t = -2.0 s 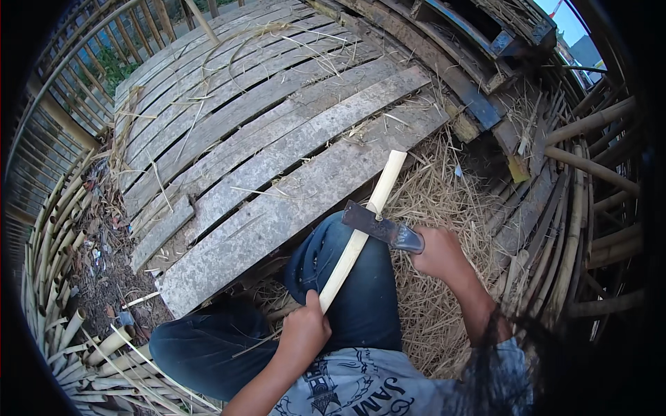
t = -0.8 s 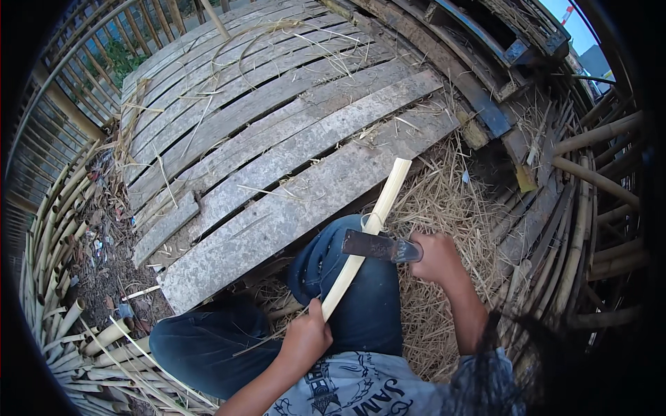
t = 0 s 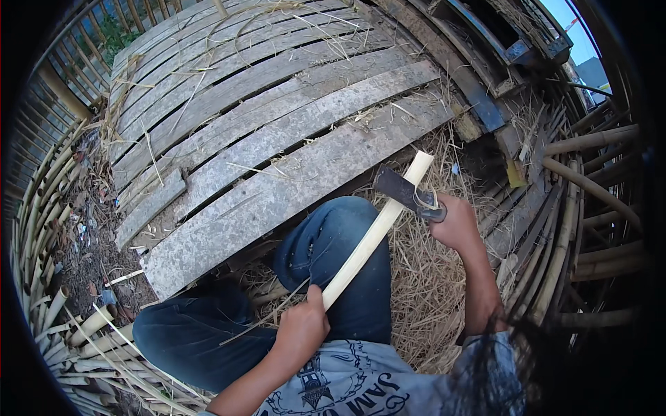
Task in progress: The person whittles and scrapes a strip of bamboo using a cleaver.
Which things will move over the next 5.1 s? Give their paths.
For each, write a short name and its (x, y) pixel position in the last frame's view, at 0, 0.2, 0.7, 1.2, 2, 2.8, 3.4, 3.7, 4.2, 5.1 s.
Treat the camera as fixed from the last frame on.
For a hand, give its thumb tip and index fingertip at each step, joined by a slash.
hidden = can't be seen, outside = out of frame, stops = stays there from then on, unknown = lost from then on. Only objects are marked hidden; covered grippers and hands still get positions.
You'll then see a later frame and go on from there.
pale bamboo strip: (370, 241) (365, 251) (367, 247) (370, 251) (374, 252) (373, 247) (374, 244) (376, 241) (370, 249) (355, 246)
dark metal cleaver: (410, 196) (395, 234) (415, 195) (407, 234) (397, 245) (364, 273) (377, 262) (384, 257) (413, 227) (374, 234)
left hand: (319, 314)/(313, 301) (319, 314)/(314, 305) (318, 311)/(313, 303) (320, 315)/(314, 304) (346, 298)/(341, 306) (340, 293)/(333, 308) (339, 293)/(333, 308) (338, 294)/(331, 307) (337, 299)/(330, 310) (323, 303)/(325, 312)
right hand: (429, 224)/(431, 219) (433, 222)/(433, 217) (436, 227)/(438, 221) (439, 228)/(440, 224) (388, 274)/(396, 262) (375, 291)/(403, 275) (385, 281)/(413, 259) (391, 276)/(420, 255) (416, 247)/(441, 237) (394, 245)/(416, 232)

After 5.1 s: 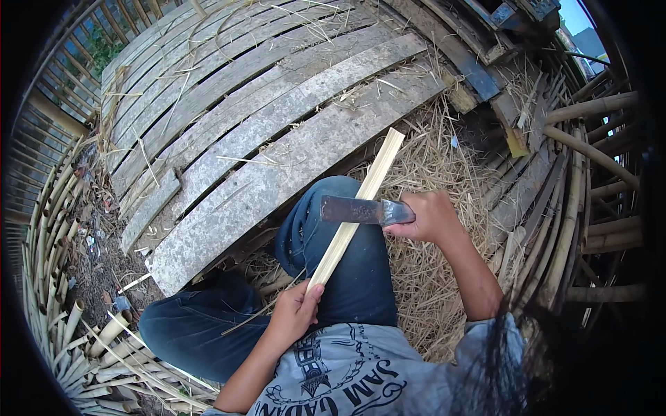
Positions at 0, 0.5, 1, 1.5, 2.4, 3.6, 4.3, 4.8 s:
dark metal cleaver: (367, 211) (391, 164) (381, 169) (385, 160) (395, 139) (343, 242) (340, 234) (387, 160)
left hand: (320, 286)/(324, 295) (319, 286)/(318, 301) (315, 289)/(315, 304) (314, 289)/(317, 302) (315, 292)/(316, 308) (320, 286)/(323, 302) (318, 291)/(317, 292) (315, 295)/(315, 300)
right hand: (389, 221)/(412, 206) (397, 193)/(416, 188) (389, 202)/(406, 194) (390, 189)/(409, 179) (397, 176)/(411, 168) (353, 269)/(376, 243) (357, 260)/(390, 241) (395, 185)/(417, 185)

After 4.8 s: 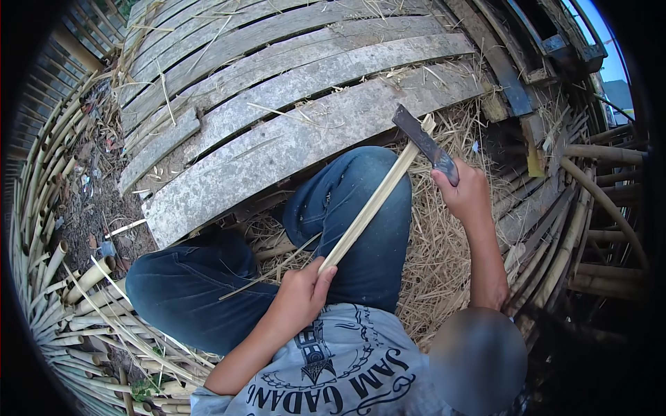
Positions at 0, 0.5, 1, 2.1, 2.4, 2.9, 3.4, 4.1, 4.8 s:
pale bamboo strip: (370, 209) (373, 206) (372, 209) (375, 207) (378, 210) (375, 206) (380, 210) (367, 213) (356, 233)
dark metal cleaver: (427, 145) (427, 136) (447, 134) (427, 157) (488, 145) (393, 186) (477, 138) (443, 136) (404, 186)
left hand: (332, 268)/(328, 273) (334, 265)/(329, 271) (333, 271)/(327, 277) (334, 269)/(327, 267) (332, 270)/(327, 269) (337, 266)/(330, 264) (334, 269)/(330, 274) (334, 269)/(334, 268) (405, 415)/(422, 375)
right hand: (431, 170)/(449, 176) (432, 165)/(454, 171) (450, 159)/(462, 175) (430, 184)/(452, 186) (479, 170)/(483, 188) (396, 220)/(427, 209) (464, 161)/(473, 179) (441, 163)/(460, 177) (401, 215)/(405, 228)

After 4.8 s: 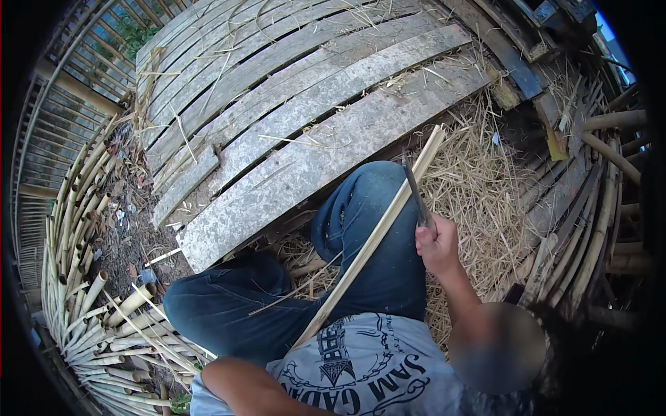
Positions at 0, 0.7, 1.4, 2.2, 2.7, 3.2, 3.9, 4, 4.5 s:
pale bamboo strip: (373, 240) (373, 240) (384, 232) (386, 212) (387, 215) (393, 221) (400, 221) (402, 225) (391, 224)
dark metal cleaver: (417, 196) (439, 197) (433, 191) (382, 234) (384, 238) (456, 153) (487, 135) (486, 163) (444, 149)
left hand: outside/(420, 385) outside (377, 274)/(366, 283) (364, 258)/(361, 262) (365, 268)/(355, 267) (368, 271)/(360, 272) (364, 276)/(358, 282) stops
right hand: (414, 226)/(423, 237) (436, 212)/(430, 232) (427, 219)/(426, 233) (392, 262)/(425, 249) (397, 261)/(430, 241) (454, 182)/(474, 189) (484, 160)/(496, 181) (471, 188)/(482, 204) (448, 175)/(467, 180)

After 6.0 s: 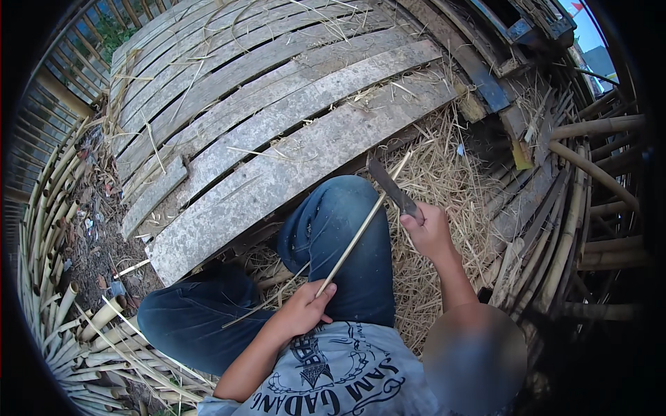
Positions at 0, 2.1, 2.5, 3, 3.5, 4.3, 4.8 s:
pale bamboo strip: (359, 234) (357, 227) (358, 228) (358, 237) (353, 231) (342, 247) (341, 245)
dark metal cleaver: (396, 191) (347, 257) (347, 257) (485, 167) (348, 249) (416, 189) (393, 165)
left hand: (334, 284)/(333, 301) (333, 275)/(329, 274) (330, 277)/(327, 270) (331, 285)/(325, 290) (328, 281)/(324, 289) (329, 282)/(324, 303) (328, 282)/(321, 305)
right hand: (406, 210)/(414, 220) (357, 287)/(390, 269) (362, 278)/(396, 258) (479, 192)/(480, 211) (364, 270)/(397, 245) (413, 218)/(431, 222) (399, 190)/(426, 191)

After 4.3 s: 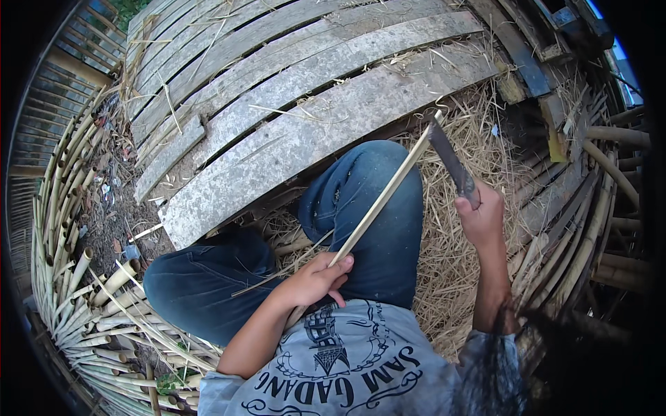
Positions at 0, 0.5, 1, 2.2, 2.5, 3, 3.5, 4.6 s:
dark metal cleaver: (454, 163) (430, 134) (408, 187) (373, 229) (370, 236) (431, 144) (381, 207) (402, 198)
right hand: (449, 194)/(465, 201) (436, 161)/(463, 167) (413, 217)/(443, 213) (390, 259)/(418, 236) (387, 261)/(422, 236) (430, 174)/(455, 178) (393, 233)/(430, 219) (409, 227)/(437, 226)

